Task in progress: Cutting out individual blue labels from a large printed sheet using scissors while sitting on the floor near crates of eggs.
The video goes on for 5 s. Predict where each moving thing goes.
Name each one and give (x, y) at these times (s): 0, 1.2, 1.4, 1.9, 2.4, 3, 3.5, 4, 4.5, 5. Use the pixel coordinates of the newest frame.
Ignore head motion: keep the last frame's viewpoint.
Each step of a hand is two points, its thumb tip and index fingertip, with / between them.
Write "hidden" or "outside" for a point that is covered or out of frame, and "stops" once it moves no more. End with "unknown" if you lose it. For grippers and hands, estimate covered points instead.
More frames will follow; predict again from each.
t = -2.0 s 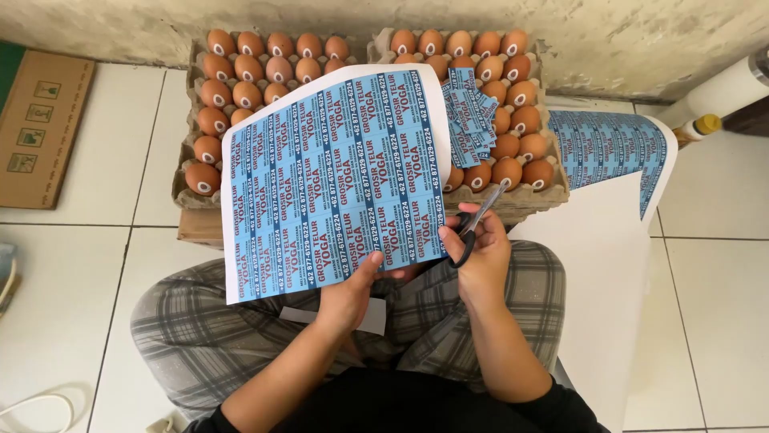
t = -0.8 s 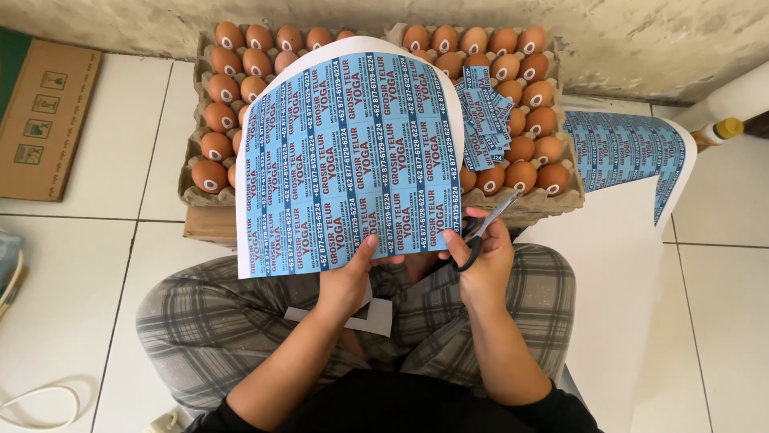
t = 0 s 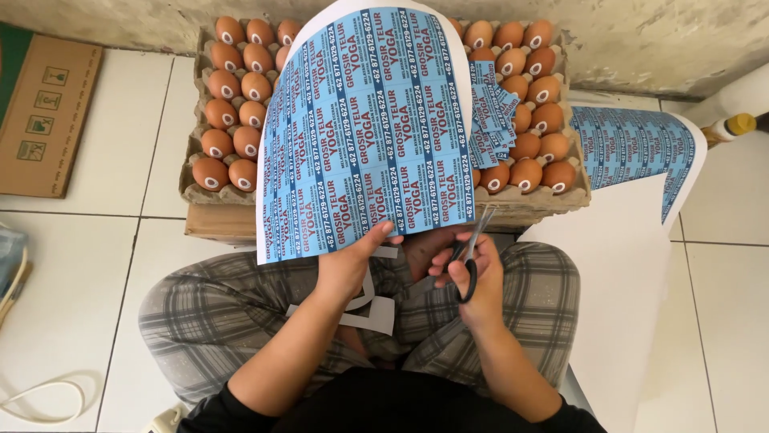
black-handled scissors: (469, 254) (430, 278) (420, 279) (419, 270) stops
left hand: (384, 244)/(363, 223) (388, 226)/(367, 200) (399, 229)/(375, 202) (404, 228)/(379, 200) (406, 227)/(378, 198) (405, 226)/(374, 196) (406, 231)/(379, 203) (416, 230)/(388, 210) (418, 228)/(385, 208) (403, 225)/(375, 204)
right hand: (452, 261)/(461, 238) (408, 295)/(424, 259) (397, 297)/(414, 259) (395, 283)/(409, 251) (395, 280)/(407, 247) (394, 281)/(407, 248) (397, 279)/(410, 252) (395, 281)/(410, 259) stops

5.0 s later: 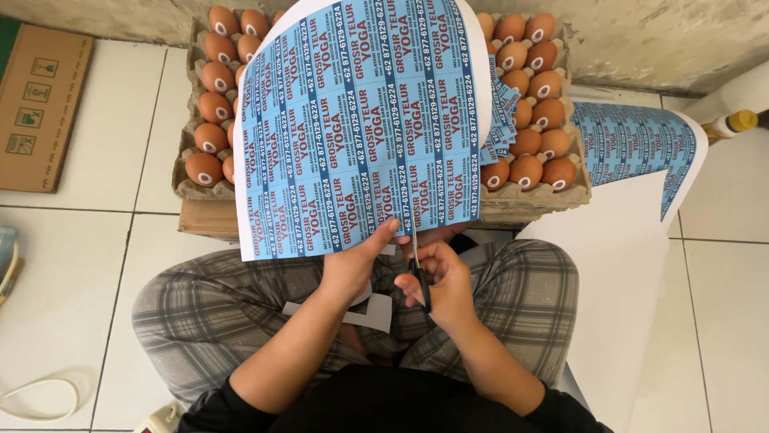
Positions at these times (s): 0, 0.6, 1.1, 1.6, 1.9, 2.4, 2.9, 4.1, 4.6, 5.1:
large blue printed label sheet: (361, 129) (375, 133) (372, 133) (378, 137) (377, 137) (375, 138) (371, 140) (370, 164) (366, 171) (370, 173)
black-handled scissors: (417, 265) (420, 262) (418, 261) (425, 260) (425, 260) (423, 259) (423, 259) (430, 256) stops
left hand: (402, 223)/(373, 202) (406, 230)/(380, 202) (406, 231)/(380, 203) (409, 246)/(385, 217) (407, 247)/(386, 218) (405, 247)/(384, 219) (414, 252)/(393, 225) (407, 246)/(385, 219) (414, 245)/(388, 225) (418, 247)/(396, 231)
right hand: (396, 279)/(411, 260) (395, 277)/(411, 253) (395, 275)/(411, 256) (401, 276)/(419, 252) (402, 275)/(418, 254) (401, 271)/(417, 255) (400, 275)/(418, 253) (404, 268)/(422, 246) stops

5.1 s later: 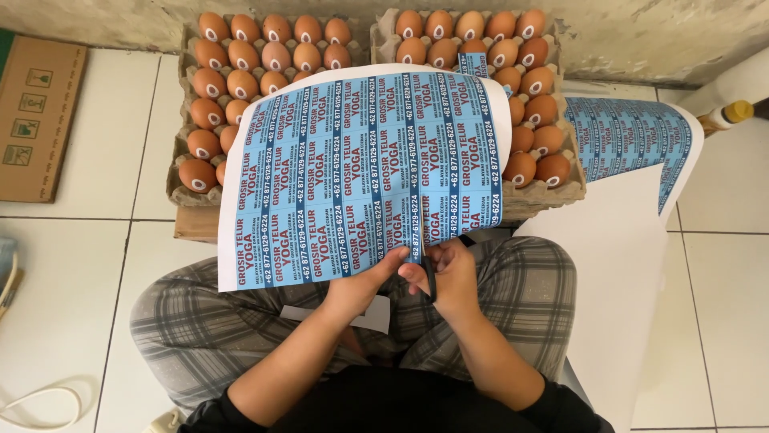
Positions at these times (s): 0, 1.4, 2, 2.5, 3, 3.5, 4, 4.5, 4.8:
large blue printed label sheet: (364, 174) (368, 187) (326, 161) (342, 145) (428, 134) (413, 131) stops
black-handled scissors: (427, 255) (427, 253) (478, 299) (581, 202) (529, 231) (544, 247) (423, 291) (413, 272) (416, 266)
left hand: (414, 247)/(392, 231) (413, 253)/(389, 235) (344, 226)/(330, 206) (346, 217)/(360, 189) (374, 206)/(333, 163) (376, 216)/(366, 185) (373, 219)/(366, 190) (381, 226)/(364, 189) (380, 228)/(365, 189)
right hand: (405, 268)/(421, 250) (404, 263)/(421, 257) (485, 356)/(444, 292) (563, 171)/(552, 129) (507, 202)/(543, 197) (524, 233)/(553, 237) (411, 309)/(412, 275) (391, 279)/(409, 251) (398, 275)/(411, 254)

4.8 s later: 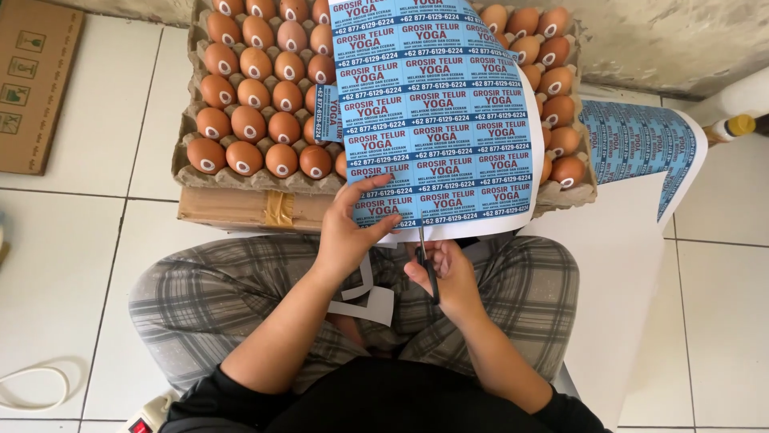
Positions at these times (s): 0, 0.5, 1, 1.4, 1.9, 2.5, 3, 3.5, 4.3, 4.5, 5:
black-handled scissors: (425, 259) (426, 259) (425, 259) (424, 258) (424, 258) (426, 252) (426, 250) (428, 247) (429, 241) stops
left hand: (394, 218)/(381, 178) (398, 219)/(382, 178) (397, 218)/(384, 179) (398, 220)/(383, 180) (398, 219)/(385, 177) (405, 224)/(392, 181) (404, 223)/(392, 178) (405, 227)/(396, 184) stops
right hand: (408, 267)/(421, 246) (405, 266)/(419, 247) (406, 267)/(419, 246) (406, 267)/(419, 250) (404, 267)/(419, 256) (406, 261)/(418, 249) (406, 260)/(419, 250) (408, 252)/(421, 244) (404, 243)/(418, 239) stops

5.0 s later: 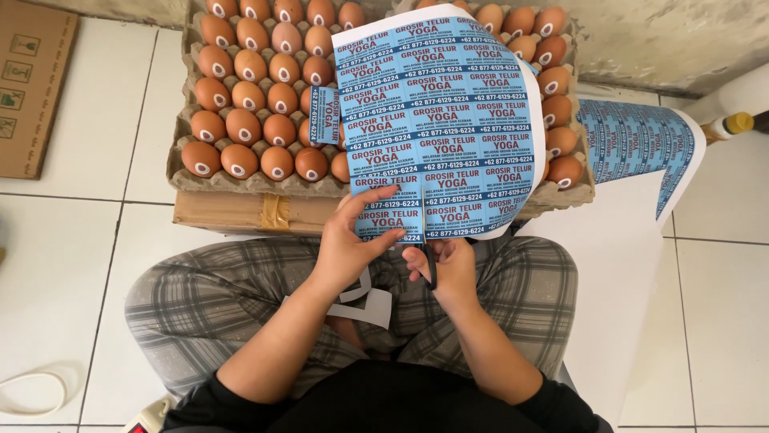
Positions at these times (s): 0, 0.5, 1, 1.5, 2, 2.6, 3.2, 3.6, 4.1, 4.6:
black-handled scissors: (427, 243) (426, 242) (426, 245) (480, 275) (435, 242) (428, 230) stops
right hand: (401, 247)/(418, 240) (400, 246)/(416, 240) (399, 259)/(411, 239) (480, 299)/(454, 265) (419, 246)/(421, 245) (406, 235)/(415, 226) (403, 231)/(411, 220) (402, 232)/(411, 224) stops

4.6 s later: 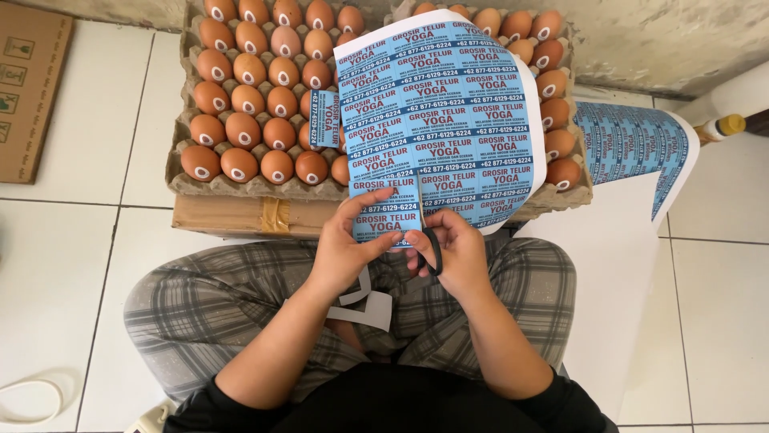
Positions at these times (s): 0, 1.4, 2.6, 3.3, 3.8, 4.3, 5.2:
large blue printed label sheet: (439, 125) (439, 124) (404, 163) stops
black-handled scissors: (427, 230) (423, 228) (532, 253) (503, 246) (511, 250) (517, 256) (474, 320)
blue two-label cutout: hidden (381, 211) (328, 230) (421, 265) (433, 240) (437, 247) (441, 237)
left hand: (396, 234)/(385, 192) (396, 232)/(383, 191) (349, 246)/(340, 207) (415, 278)/(422, 221) (429, 261)/(416, 195) (431, 252)/(446, 226) (432, 229)/(457, 191)
right hand: (406, 234)/(416, 231) (404, 229)/(416, 232) (500, 259)/(529, 236) (466, 249)/(490, 203) (475, 257)/(490, 218) (481, 256)/(504, 225) (454, 353)/(458, 292)

